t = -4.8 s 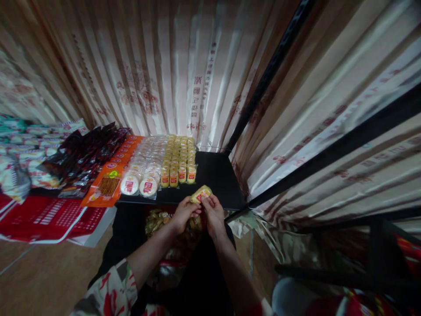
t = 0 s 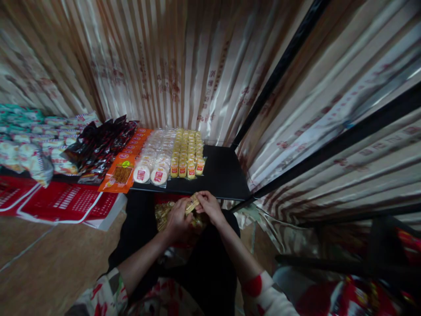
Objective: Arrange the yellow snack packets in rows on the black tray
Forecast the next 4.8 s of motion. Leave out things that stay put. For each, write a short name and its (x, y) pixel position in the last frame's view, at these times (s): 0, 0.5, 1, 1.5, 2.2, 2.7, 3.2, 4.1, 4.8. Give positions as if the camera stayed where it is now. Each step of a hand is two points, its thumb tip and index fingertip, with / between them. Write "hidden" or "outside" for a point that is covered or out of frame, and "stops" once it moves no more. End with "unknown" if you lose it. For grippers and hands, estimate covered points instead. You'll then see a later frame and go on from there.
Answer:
yellow snack packet: (192, 205) (201, 193) (215, 180) (215, 154) (206, 143) (206, 141) stops
left hand: (190, 214)/(192, 200) (201, 189)/(201, 188) (212, 182)/(213, 179) (218, 165)/(222, 159) (214, 148)/(217, 145) unknown
right hand: (196, 192)/(197, 196) (213, 187)/(210, 188) (217, 182)/(217, 179) (218, 157)/(218, 153) (209, 144)/(210, 143) unknown

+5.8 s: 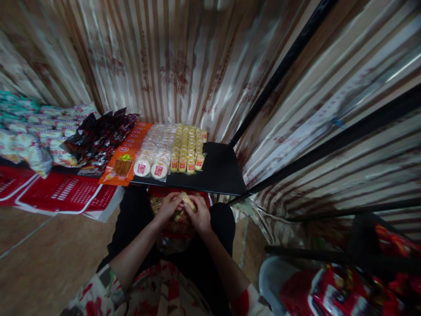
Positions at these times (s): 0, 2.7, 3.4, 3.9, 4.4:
yellow snack packet: (187, 201) (206, 137) stops
right hand: (186, 204)/(186, 198) (206, 144)/(202, 144) unknown

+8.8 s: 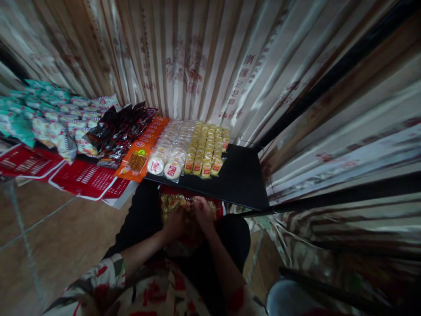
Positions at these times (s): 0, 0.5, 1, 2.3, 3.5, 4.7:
yellow snack packet: hidden hidden hidden (194, 207) (229, 190) (227, 152)
left hand: (185, 219)/(188, 212) (173, 208)/(172, 206) (176, 203)/(178, 200) (185, 213)/(188, 202) (220, 196)/(221, 189) (248, 162)/(250, 152)
right hand: (197, 201)/(194, 199) (180, 209)/(177, 203) (180, 204)/(179, 197) (202, 212)/(203, 206) (234, 192)/(237, 186) (229, 150)/(228, 148)

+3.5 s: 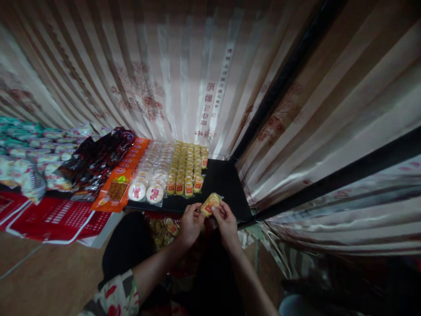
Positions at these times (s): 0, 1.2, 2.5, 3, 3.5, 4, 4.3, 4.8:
yellow snack packet: (210, 205) (204, 167) (203, 164) stops
left hand: (201, 213)/(201, 206) (220, 176)/(221, 167) (193, 239)/(201, 235) (160, 240)/(160, 231) (169, 232)/(169, 225) (171, 226)/(173, 223) (172, 224)/(176, 220) (191, 215)/(198, 215)
right hand: (211, 207)/(215, 200) (206, 166)/(205, 163) (209, 167)/(211, 166) (180, 229)/(178, 224) (176, 231)/(173, 225) (178, 224)/(173, 223) (180, 225)/(176, 223) (200, 219)/(201, 209)

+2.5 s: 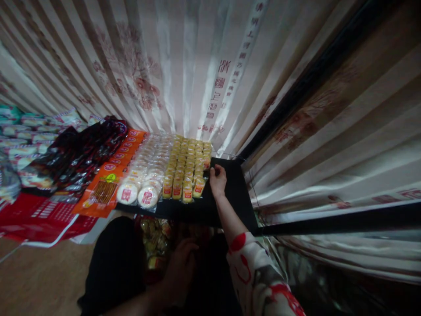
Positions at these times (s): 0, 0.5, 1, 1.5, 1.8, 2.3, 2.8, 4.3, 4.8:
yellow snack packet: hidden hidden hidden hidden hidden (199, 228) (221, 177) (206, 169) (206, 169)
left hand: (190, 255)/(200, 250) (153, 247)/(154, 235) (163, 238)/(164, 228) (166, 231)/(170, 226) (168, 231)/(172, 226) (189, 232)/(197, 231) (216, 190)/(222, 180) (218, 189)/(223, 184) (168, 255)/(172, 246)
right hand: (213, 169)/(215, 167) (176, 240)/(174, 232) (171, 237)/(169, 229) (175, 229)/(169, 225) (177, 231)/(173, 228) (199, 233)/(201, 219) (219, 183)/(223, 175) (216, 180)/(217, 176) (178, 244)/(174, 242)

